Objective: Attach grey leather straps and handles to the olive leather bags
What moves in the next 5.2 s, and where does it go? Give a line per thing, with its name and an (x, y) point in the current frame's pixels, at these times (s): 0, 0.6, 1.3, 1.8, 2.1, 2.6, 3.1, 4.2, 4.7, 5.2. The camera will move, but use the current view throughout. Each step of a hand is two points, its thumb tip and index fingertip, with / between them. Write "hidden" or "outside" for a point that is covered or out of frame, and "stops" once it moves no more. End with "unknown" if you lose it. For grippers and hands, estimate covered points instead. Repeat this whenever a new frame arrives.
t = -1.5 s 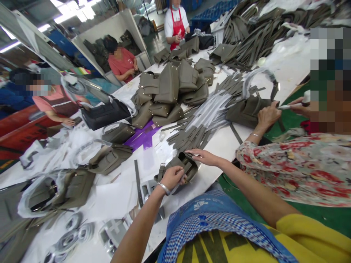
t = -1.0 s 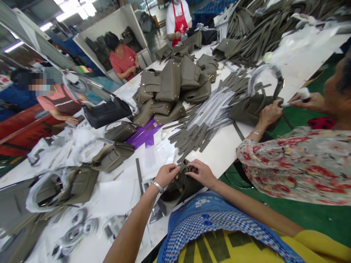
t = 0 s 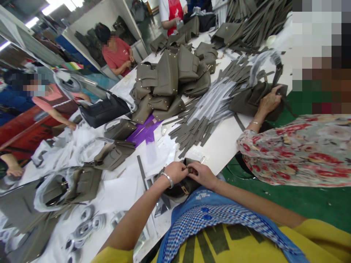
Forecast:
olive leather bag: (182, 186) (182, 185) (182, 186) (182, 185) (182, 186) (183, 186) (183, 185) (186, 183) (189, 181) (190, 178)
left hand: (187, 170)/(186, 174) (190, 167)/(189, 172) (189, 170)/(186, 176) (188, 168)/(185, 174) (186, 169)/(185, 170) (188, 169)/(189, 165) (187, 171)/(187, 159) (189, 176)/(191, 167) (195, 178)/(194, 171) (191, 178)/(190, 171)
right hand: (188, 174)/(187, 169) (191, 172)/(188, 168) (190, 174)/(187, 169) (191, 171)/(188, 166) (189, 174)/(188, 169) (189, 175)/(188, 170) (189, 176)/(188, 169) (194, 172)/(192, 170) (192, 167)/(191, 166) unknown

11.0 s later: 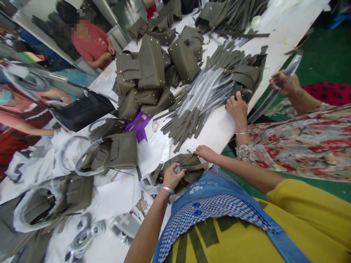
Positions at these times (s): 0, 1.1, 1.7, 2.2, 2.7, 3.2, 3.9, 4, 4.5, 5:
olive leather bag: (185, 169) (183, 171) (182, 169) (184, 171) (182, 175) (177, 185) (152, 225) (167, 194) (165, 189) (168, 188)
plastic-wrapped grey leather strap: (149, 187) (149, 184) (148, 184) (146, 181) (168, 167) (157, 158) (147, 166) (137, 176) (201, 190) (204, 166)
small white tool: (191, 151) (194, 158) (193, 154) hidden hidden hidden hidden hidden hidden hidden
left hand: (184, 169)/(181, 166) (184, 165)/(182, 163) (184, 164)/(182, 162) (180, 173)/(176, 166) (155, 179)/(156, 173) (140, 178)/(139, 167) (136, 171)/(133, 161) (155, 167)/(148, 157) (164, 171)/(162, 162) (162, 179)/(162, 167)
right hand: (198, 154)/(195, 153) (189, 163)/(189, 166) (187, 161)/(188, 165) (182, 148)/(178, 139) (179, 158)/(187, 164) (171, 144)/(180, 153) (155, 186)/(155, 173) (160, 182)/(164, 174) (169, 171)/(174, 172) (161, 171)/(164, 169)

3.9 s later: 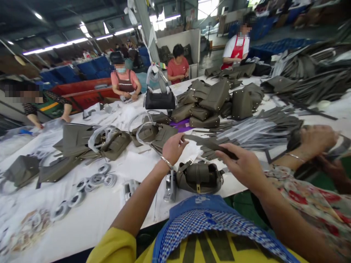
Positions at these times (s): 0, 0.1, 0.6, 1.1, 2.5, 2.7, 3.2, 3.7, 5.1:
olive leather bag: (199, 178) (199, 177) (193, 177) (197, 176) (191, 183) (193, 181) (193, 175) (194, 174) (197, 171)
plastic-wrapped grey leather strap: (208, 145) (221, 138) (235, 184) (236, 178) (232, 173) (231, 173) (234, 169) (230, 168) (210, 156)
left hand: (190, 147)/(189, 141) (192, 158)/(190, 148) (190, 168)/(191, 161) (191, 170)/(193, 162) (184, 176)/(182, 168) (185, 174)/(184, 165) (174, 165)/(174, 159) (185, 167)/(186, 161) (192, 162)/(192, 158)
right hand: (218, 153)/(216, 149) (226, 151)/(224, 151) (209, 162)/(208, 167) (197, 162)/(196, 164) (183, 171)/(185, 172) (184, 168)/(185, 169) (196, 167)/(193, 169) (189, 161)/(186, 161) (196, 153)/(194, 154)

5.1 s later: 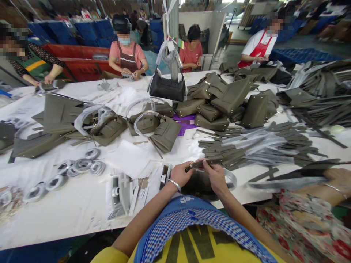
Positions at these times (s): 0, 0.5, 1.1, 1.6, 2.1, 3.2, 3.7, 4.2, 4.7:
olive leather bag: (202, 184) (200, 185) (200, 184) (199, 185) (197, 187) (198, 188) (199, 188) (199, 188) (194, 185)
plastic-wrapped grey leather strap: (219, 168) (219, 173) (214, 173) (208, 171) (203, 180) (198, 184) (198, 186) (198, 185) (196, 187)
left hand: (195, 170)/(196, 164) (195, 167)/(199, 162) (195, 169)/(199, 165) (190, 173)/(188, 163) (187, 171)/(185, 167) (189, 173)/(187, 168) (179, 176)/(178, 170) (187, 169)/(185, 171) (177, 168)/(176, 169)
right hand: (204, 161)/(200, 160) (209, 159)/(208, 160) (206, 161)/(202, 162) (226, 146)/(223, 142) (208, 164)/(207, 167) (191, 173)/(186, 168) (193, 171)/(188, 165) (190, 175)/(186, 167) (183, 172)/(180, 168)

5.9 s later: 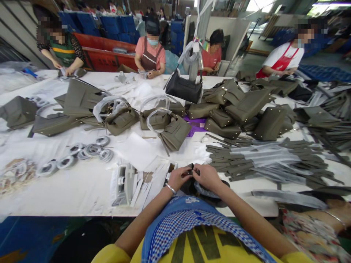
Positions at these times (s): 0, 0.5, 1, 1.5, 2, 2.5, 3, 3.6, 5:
olive leather bag: (202, 190) (201, 190) (201, 189) (201, 189) (197, 189) (208, 188) (210, 196) (208, 199) (208, 207)
plastic-wrapped grey leather strap: (204, 190) (206, 190) (204, 187) (203, 188) (209, 186) (218, 180) (231, 178) (228, 189) (239, 196)
left hand: (192, 177)/(192, 169) (193, 177)/(192, 167) (189, 173)/(187, 164) (165, 176)/(165, 168) (174, 170)/(175, 162) (200, 164)/(195, 172) (211, 184)/(209, 188) (209, 195)/(207, 199) (213, 199)/(219, 198)
right hand: (195, 171)/(196, 172) (194, 171)/(193, 167) (192, 177)/(190, 170) (191, 177)/(193, 174) (193, 176)/(189, 168) (212, 177)/(205, 176) (236, 170)/(223, 164) (243, 181)/(233, 176) (236, 202)/(223, 189)

